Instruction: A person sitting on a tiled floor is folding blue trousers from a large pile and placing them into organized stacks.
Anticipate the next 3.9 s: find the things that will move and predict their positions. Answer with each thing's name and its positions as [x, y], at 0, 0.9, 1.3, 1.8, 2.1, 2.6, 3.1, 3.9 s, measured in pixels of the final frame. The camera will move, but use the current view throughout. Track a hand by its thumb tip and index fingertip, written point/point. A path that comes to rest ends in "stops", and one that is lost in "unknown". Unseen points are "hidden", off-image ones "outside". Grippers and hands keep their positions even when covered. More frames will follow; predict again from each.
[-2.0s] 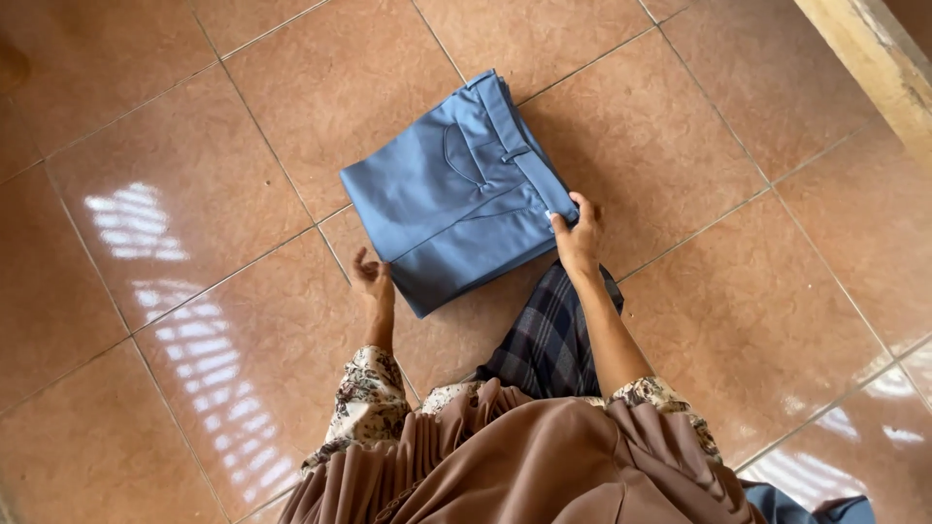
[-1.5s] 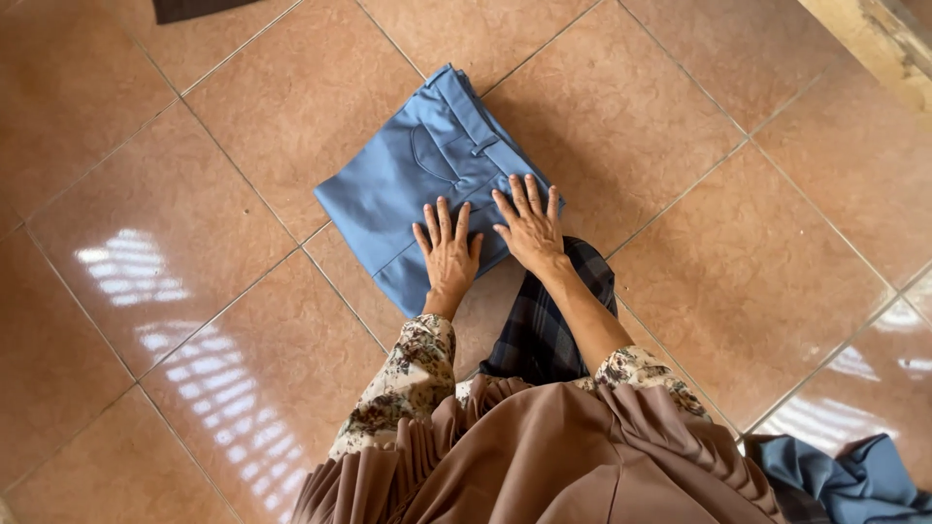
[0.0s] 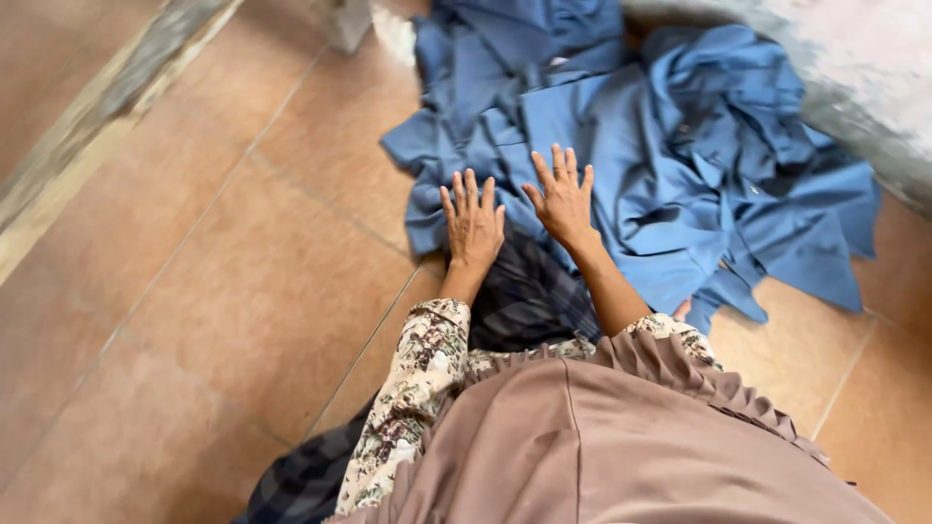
blue trousers: [721, 138] [803, 128] [818, 153] [762, 162] [797, 133] [669, 183] [604, 177] [545, 194]
left hand: [502, 209]/[490, 179] [596, 196]/[593, 171] [595, 237]/[600, 185] [568, 195]/[576, 179] [539, 188]/[544, 169] [416, 290]/[396, 264] [435, 261]/[436, 263] [383, 266]/[365, 266]
right hand: [523, 187]/[534, 154] [677, 158]/[675, 124] [602, 276]/[585, 262] [769, 232]/[777, 210] [856, 130]/[881, 73] [497, 141]/[485, 112] [452, 201]/[461, 181] [403, 267]/[396, 253]

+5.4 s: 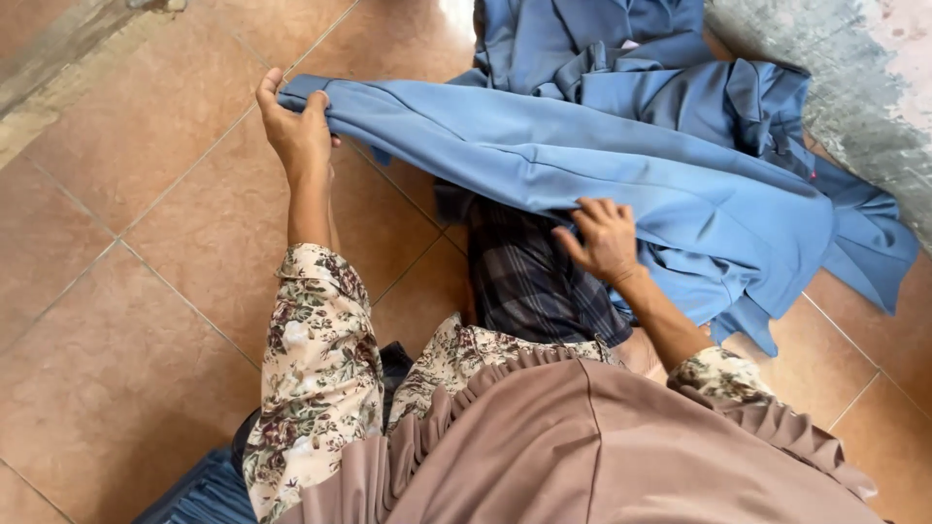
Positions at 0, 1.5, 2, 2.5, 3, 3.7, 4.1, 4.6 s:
blue trousers: [568, 167] [326, 266] [306, 283] [278, 334] [274, 331] [276, 323] [278, 324] [293, 317]
left hand: [317, 97]/[279, 69] [121, 481]/[99, 472] [270, 329]/[296, 342] [236, 426]/[242, 441] [356, 347]/[341, 333] [352, 349]/[338, 339] [356, 348]/[348, 348] [371, 349]/[365, 345]
right hand: [557, 230]/[573, 211] [348, 313]/[351, 313] [346, 321]/[321, 325] [400, 302]/[390, 294] [437, 243]/[447, 225] [429, 221]/[437, 208] [450, 219]/[452, 205] [446, 232]/[466, 213]

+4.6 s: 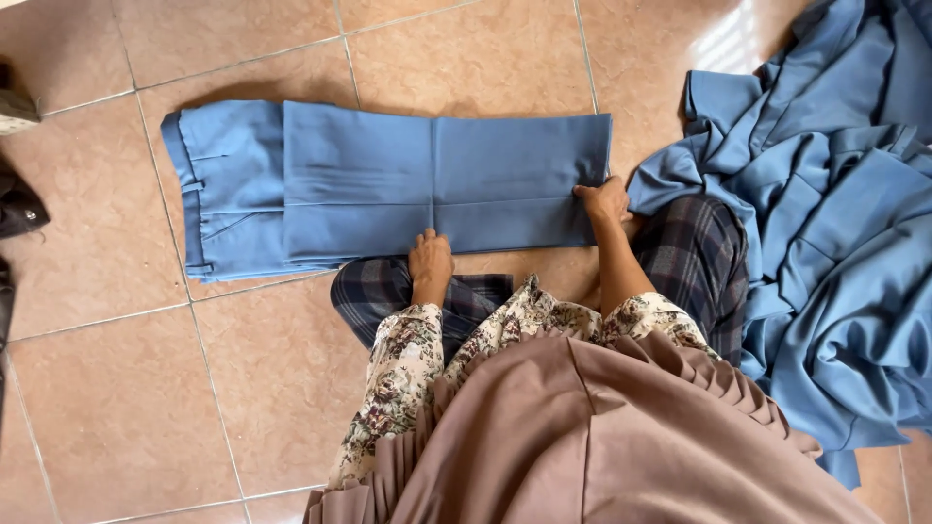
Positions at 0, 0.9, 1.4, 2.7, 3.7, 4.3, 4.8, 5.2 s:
blue trousers: [393, 185] [412, 213] [376, 201] [454, 176] [415, 210] [460, 167] [470, 178] [409, 218]
left hand: [445, 256]/[441, 249] [540, 253]/[544, 232] [407, 235]/[388, 223] [393, 231]/[390, 238] [374, 273]/[367, 268] [480, 206]/[465, 188] [450, 251]/[432, 251] [373, 266]/[361, 259]
right hand: [574, 189]/[604, 182] [585, 138]/[615, 95] [532, 195]/[544, 171] [442, 245]/[444, 216] [489, 279]/[469, 238] [489, 246]/[487, 254] [510, 235]/[506, 240] [513, 174]/[516, 186]

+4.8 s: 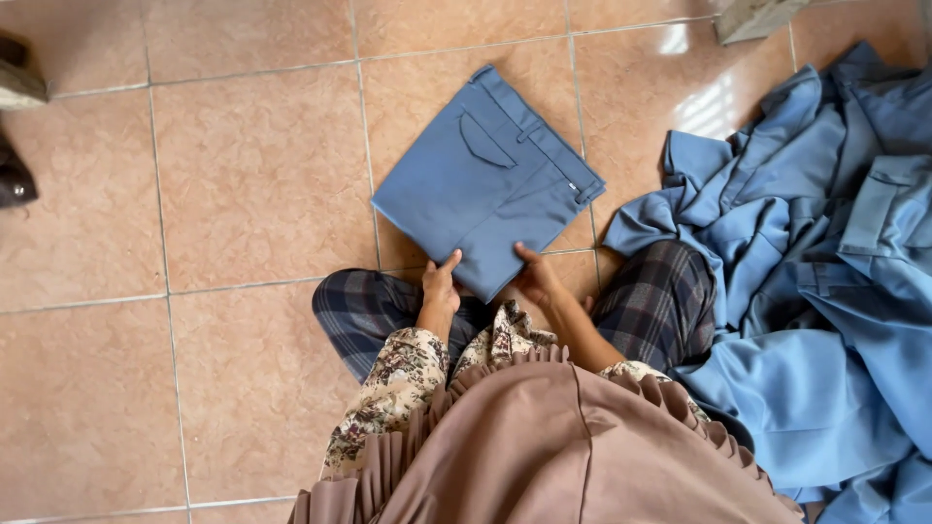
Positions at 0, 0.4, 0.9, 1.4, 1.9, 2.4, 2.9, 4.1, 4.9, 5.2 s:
blue trousers: [485, 182] [421, 209] [121, 343] [219, 346] [202, 359] [198, 338] stops
blue trousers: hidden hidden hidden hidden hidden hidden hidden [857, 220] [817, 284] [728, 268]
left hand: [458, 249]/[438, 249] [389, 245]/[374, 241] [84, 413]/[61, 421] [304, 403]/[282, 425] [276, 418]/[254, 439] [241, 282]/[194, 287] [349, 193]/[309, 178] [645, 259]/[656, 233] [584, 281]/[583, 271] [536, 287]/[532, 277]
right hand: [518, 239]/[511, 246] [530, 180]/[530, 193] [214, 212]/[232, 192] [292, 280]/[293, 251] [283, 266]/[279, 241] [283, 242]/[270, 210] [398, 178]/[403, 141] [751, 282]/[754, 257] [798, 147]/[829, 110] [576, 228]/[590, 188]

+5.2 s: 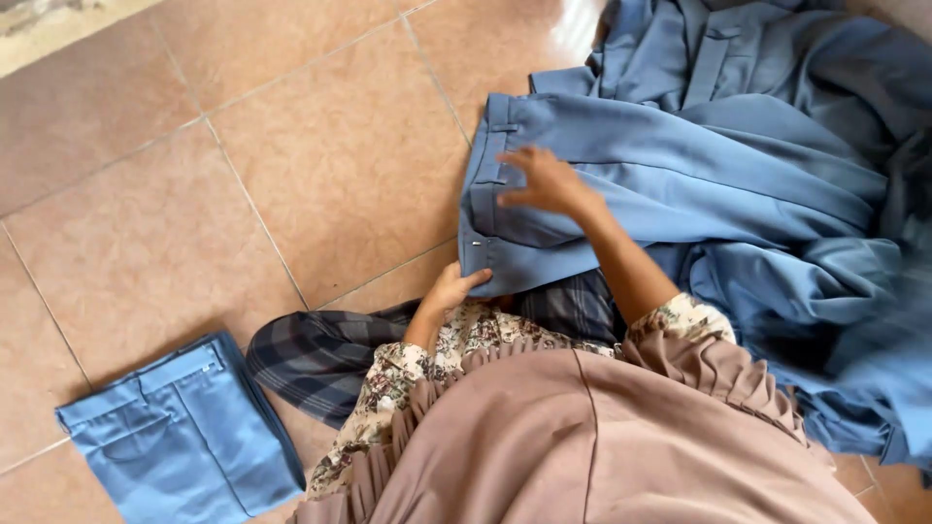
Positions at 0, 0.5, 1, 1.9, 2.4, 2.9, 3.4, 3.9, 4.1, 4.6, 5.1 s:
blue trousers: [663, 182] [618, 164] [611, 169] [410, 145] [410, 193] [362, 187] [375, 219] [364, 227] [330, 236] [264, 210] [314, 254]
left hand: [493, 275]/[488, 267] [459, 230]/[458, 235] [458, 212]/[445, 222] [146, 173]/[151, 177] [149, 289]/[140, 299] [88, 308]/[96, 317] [321, 314]/[318, 293] [293, 271]/[321, 273] [214, 300]/[243, 282] [75, 297]/[96, 265] [229, 332]/[242, 357]
right hand: [501, 203]/[500, 160] [484, 167]/[491, 169] [462, 224]/[458, 228] [545, 68]/[533, 65] [485, 228]/[483, 226] [447, 166]/[452, 168] [397, 257]/[404, 257] [451, 239]/[458, 243] [482, 216]/[489, 220] [464, 125]/[469, 126] [505, 214]/[496, 209]

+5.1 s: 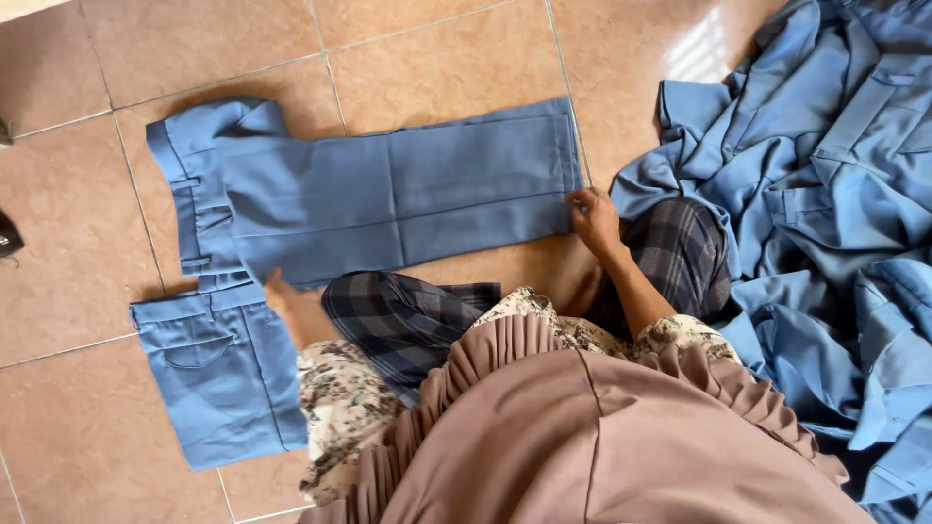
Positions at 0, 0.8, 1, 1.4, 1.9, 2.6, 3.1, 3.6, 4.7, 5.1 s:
blue trousers: [371, 201] [368, 196] [362, 191] [374, 189] [375, 195] [374, 201] [413, 186] [385, 195] [387, 199] [400, 195]
left hand: [274, 257]/[279, 282] [414, 247]/[398, 226] [412, 246]/[396, 227] [415, 256]/[408, 244] [410, 248]/[402, 244] [407, 269]/[406, 256] [462, 254]/[467, 220] [451, 259]/[458, 231] [409, 260]/[398, 244] [436, 262]/[425, 238]
right hand: [574, 207]/[566, 199] [540, 177]/[557, 167] [524, 131]/[534, 121] [567, 170]/[579, 168] [564, 165]/[573, 165] [548, 183]/[574, 171] [661, 122]/[663, 126] [582, 88]/[585, 70] [557, 191]/[576, 182] [574, 179]/[578, 163]

